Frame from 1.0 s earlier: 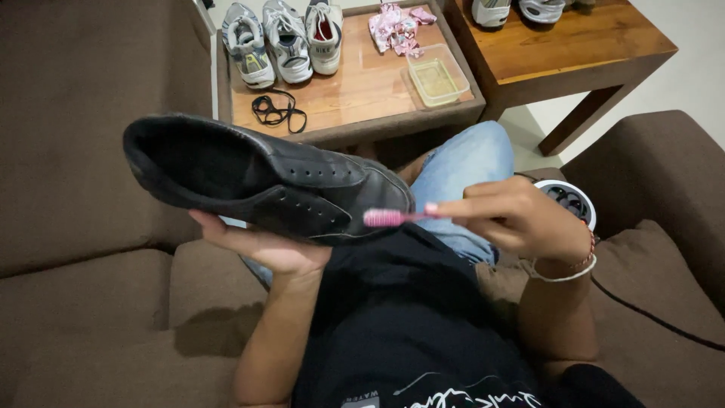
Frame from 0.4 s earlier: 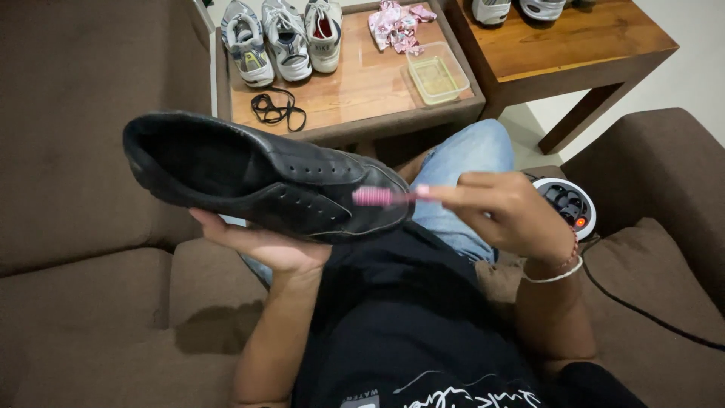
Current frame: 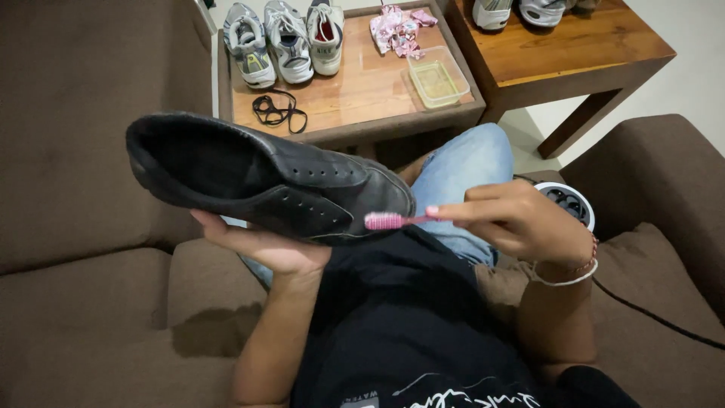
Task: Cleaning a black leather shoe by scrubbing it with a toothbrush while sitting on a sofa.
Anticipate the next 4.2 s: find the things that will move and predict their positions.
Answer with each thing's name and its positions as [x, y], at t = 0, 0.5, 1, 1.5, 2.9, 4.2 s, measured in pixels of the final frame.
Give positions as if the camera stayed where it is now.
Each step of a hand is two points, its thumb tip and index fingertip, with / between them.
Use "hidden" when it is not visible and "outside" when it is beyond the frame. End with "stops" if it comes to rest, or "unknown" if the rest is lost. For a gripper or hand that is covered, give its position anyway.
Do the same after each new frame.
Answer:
pink toothbrush: [415, 220] [401, 223] [406, 220] [421, 201] [415, 192] [408, 201]
left hand: [196, 217]/[225, 149] [198, 217]/[224, 150] [199, 211]/[231, 149] [201, 209]/[235, 148] [204, 207]/[240, 147] [196, 220]/[225, 156]
right hand: [459, 215]/[427, 210] [449, 214]/[417, 213] [452, 214]/[419, 207] [466, 202]/[434, 192] [457, 198]/[424, 187] [455, 202]/[418, 193]

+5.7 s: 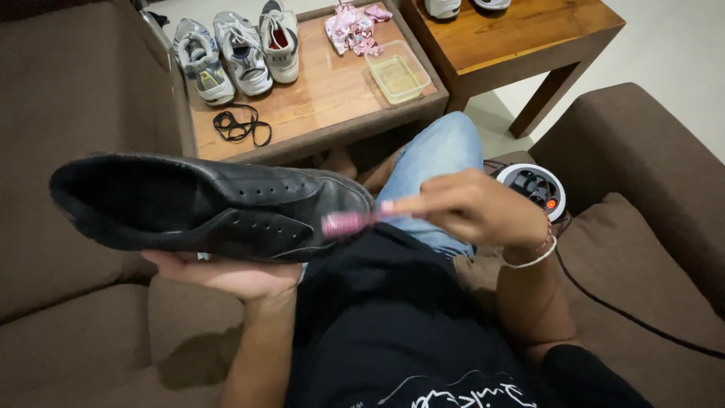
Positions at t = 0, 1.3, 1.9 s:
pink toothbrush: [370, 216] [381, 206] [375, 205]
right hand: [417, 210]/[385, 207] [425, 204]/[398, 196] [421, 202]/[390, 198]

